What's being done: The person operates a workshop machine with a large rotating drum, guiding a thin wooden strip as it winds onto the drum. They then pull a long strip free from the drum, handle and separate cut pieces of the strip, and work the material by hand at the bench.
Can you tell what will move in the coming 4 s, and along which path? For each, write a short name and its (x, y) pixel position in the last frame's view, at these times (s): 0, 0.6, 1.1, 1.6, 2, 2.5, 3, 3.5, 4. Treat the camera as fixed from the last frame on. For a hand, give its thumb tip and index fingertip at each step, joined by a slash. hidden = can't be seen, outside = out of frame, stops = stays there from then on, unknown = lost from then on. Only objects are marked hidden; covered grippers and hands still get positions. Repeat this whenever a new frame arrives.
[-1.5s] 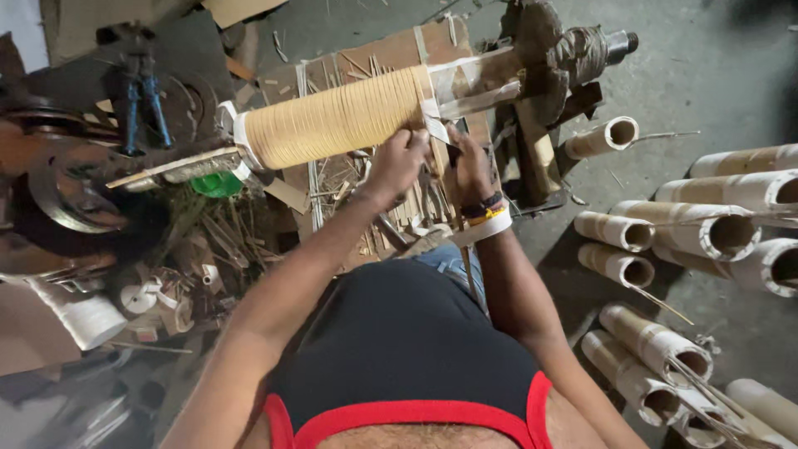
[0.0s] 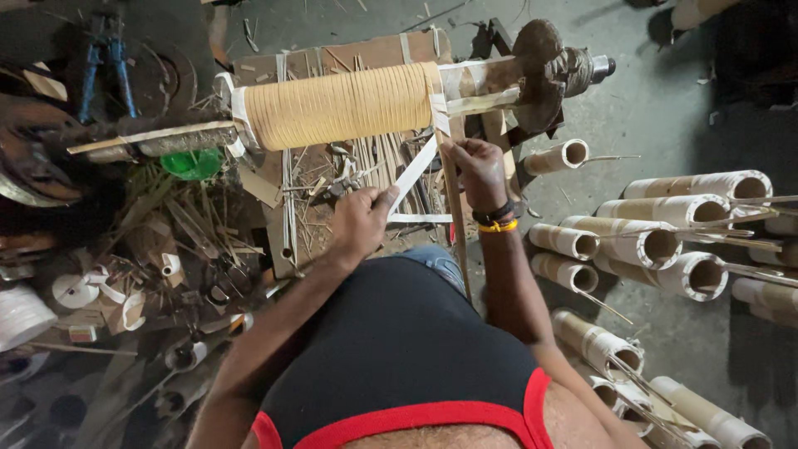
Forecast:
white cloth tape: (409, 178) (415, 180) (471, 186) (508, 183) (482, 238) (418, 203) (415, 205) (451, 198) (486, 211)
long thin tan strip: (455, 206) (454, 210) (446, 183) (448, 196) (454, 215) (452, 215) (456, 213) (475, 210) (476, 203)
left hand: (396, 191)/(383, 215) (402, 200)/(392, 224) (505, 246)/(494, 249) (570, 230)/(558, 225) (445, 173)/(438, 178) (420, 197)/(407, 212) (400, 231)/(392, 239) (459, 237)/(449, 244) (510, 291)/(493, 270)
right hand: (447, 145)/(443, 153) (446, 146)/(441, 147) (448, 164)/(446, 162) (465, 161)/(452, 163) (437, 202)/(423, 220) (536, 219)/(519, 220) (458, 209)/(455, 207) (460, 207)/(460, 191) (482, 194)/(472, 179)

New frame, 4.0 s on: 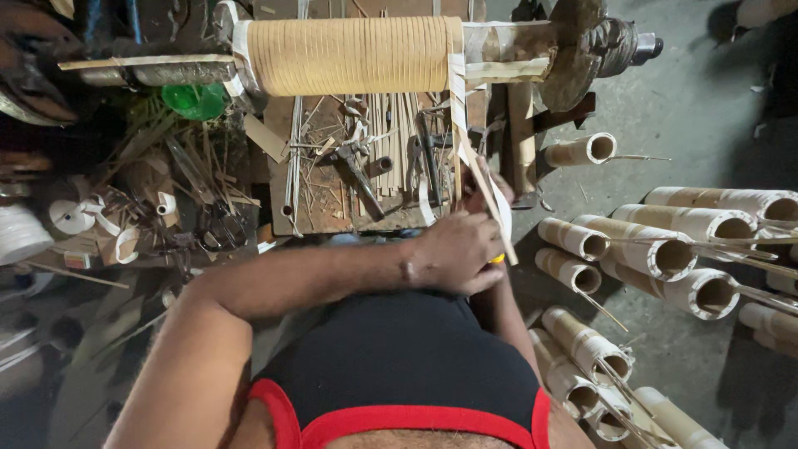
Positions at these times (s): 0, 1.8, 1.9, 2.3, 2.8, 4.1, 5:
white cloth tape: (489, 190) (404, 248) (393, 251) (428, 181) (440, 211) (402, 241) (438, 208)
long thin tan strip: (481, 181) (456, 273) (466, 202) (454, 261) (461, 226) (455, 233) (459, 233)
left hand: (500, 276)/(487, 253) (459, 167)/(462, 171) (452, 164)/(457, 169) (437, 178)/(442, 184) (476, 190)/(478, 182) (448, 183)/(449, 178) (436, 222)/(433, 222)
right hand: (488, 172)/(481, 155) (426, 308)/(425, 306) (443, 215)/(463, 209) (461, 135)/(457, 132) (459, 174)/(464, 176) (416, 269)/(417, 263) (459, 183)/(460, 177)

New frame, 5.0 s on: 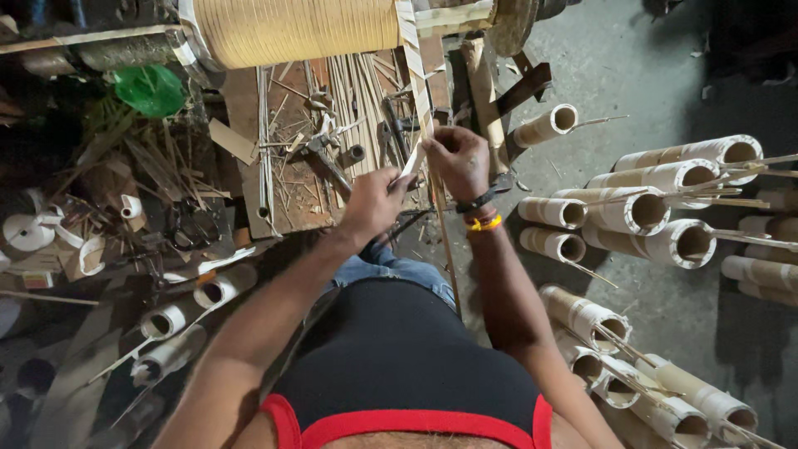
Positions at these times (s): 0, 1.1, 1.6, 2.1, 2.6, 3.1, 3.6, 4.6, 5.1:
white cloth tape: (410, 166) (487, 188) (484, 232) (436, 224) (436, 215) (411, 224) (410, 199) (501, 220) (497, 252)
long thin tan strip: (436, 193) (434, 193) (428, 191) (432, 202) (436, 200) (439, 197) (439, 206) (439, 202) (431, 209)
left hand: (410, 179)/(408, 182) (572, 266)/(559, 256) (420, 133)/(419, 128) (426, 162)/(427, 161) (431, 165)/(426, 168) (425, 175)/(409, 191) (405, 214)/(394, 225) (590, 315)/(585, 302) (428, 159)/(432, 159)
right hand: (428, 140)/(429, 135) (434, 179)/(435, 165) (442, 155)/(423, 158) (406, 203)/(382, 220) (517, 203)/(516, 197) (433, 148)/(431, 159) (437, 173)/(432, 168) (438, 175)/(440, 179) (442, 181)/(427, 186)

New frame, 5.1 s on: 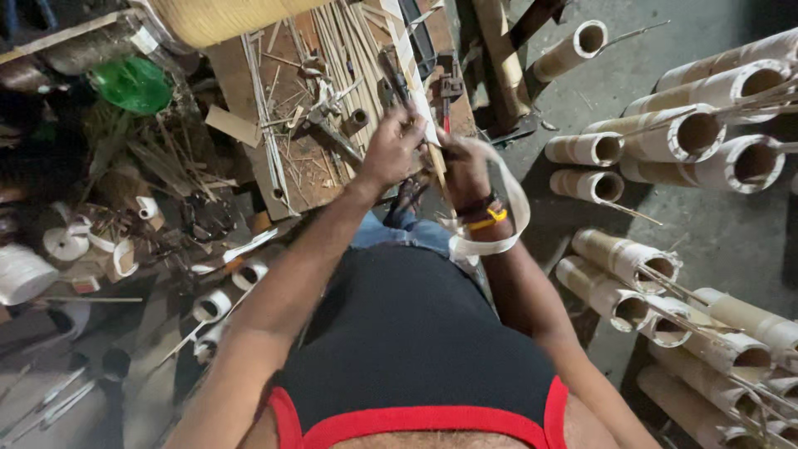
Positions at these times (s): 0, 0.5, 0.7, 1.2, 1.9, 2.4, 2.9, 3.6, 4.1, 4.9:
white cloth tape: (515, 206) (443, 197) (476, 205) (419, 173) (444, 194) (499, 185) (513, 200) (458, 203) (436, 171) (453, 168)
long thin tan strip: (439, 168) (445, 186) (446, 189) (444, 187) (440, 166) (450, 167) (447, 185) (449, 199) (449, 198) (464, 119)
left hand: (427, 114)/(432, 114) (430, 158)/(429, 164) (430, 159)/(425, 171) (420, 191)/(411, 201) (453, 214)/(440, 211) (552, 232)/(541, 209) (440, 146)/(445, 148) (442, 176)/(440, 179) (439, 176)/(433, 178) (452, 186)/(443, 183)
right hand: (447, 136)/(431, 144) (444, 186)/(420, 198) (539, 187)/(525, 191) (510, 173)/(498, 168) (448, 171)/(446, 157) (456, 167)/(460, 165) (459, 154)/(450, 167) (464, 200)/(447, 209) (458, 168)/(446, 172) (475, 146)/(474, 166)

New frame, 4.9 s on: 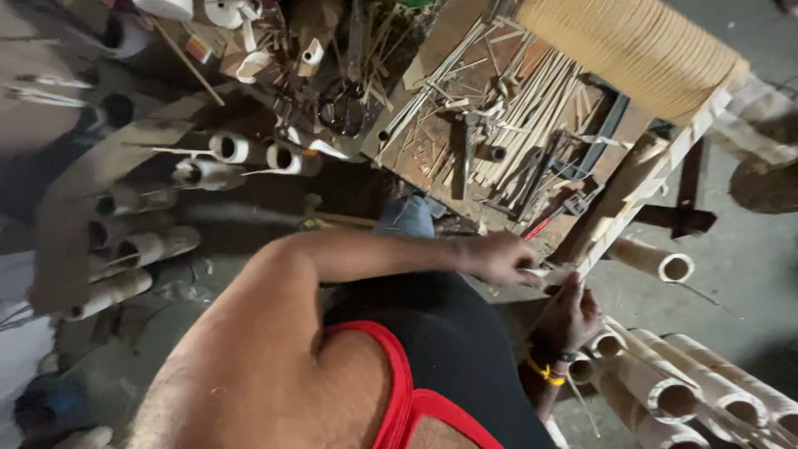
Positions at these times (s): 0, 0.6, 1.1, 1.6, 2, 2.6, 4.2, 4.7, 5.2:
white cloth tape: (549, 272) (539, 276) (515, 258) (518, 259) (520, 258) (531, 256) (518, 256) stops
long thin tan strip: (596, 253) (596, 260) (589, 255) (582, 273) (548, 270) (535, 272) (538, 246) (538, 246) (547, 253)
left hand: (538, 284)/(528, 273) outside outside outside (482, 191)/(523, 159) (503, 231)/(554, 247) unknown
right hand: (580, 276)/(562, 286) (578, 294)/(558, 291) (555, 292)/(555, 289) (572, 311)/(562, 288) (546, 293)/(538, 276) (547, 293)/(537, 263) (532, 259)/(515, 265) (533, 259)/(517, 264) (542, 263)/(525, 274)

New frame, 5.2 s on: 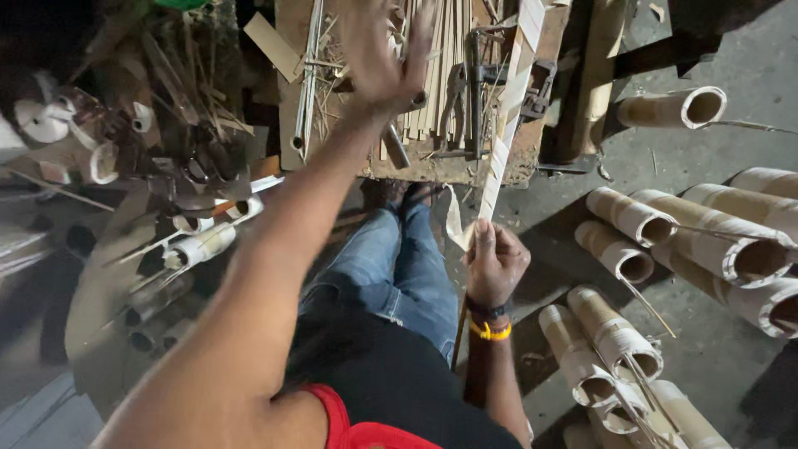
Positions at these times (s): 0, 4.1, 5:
white cloth tape: (456, 224) (470, 164) (473, 144)
long thin tan strip: (487, 206) (486, 183) (486, 184)
left hand: (416, 24)/(399, 16) outside outside
right hand: (486, 222)/(474, 242) (497, 131)/(484, 154) (503, 91)/(486, 125)

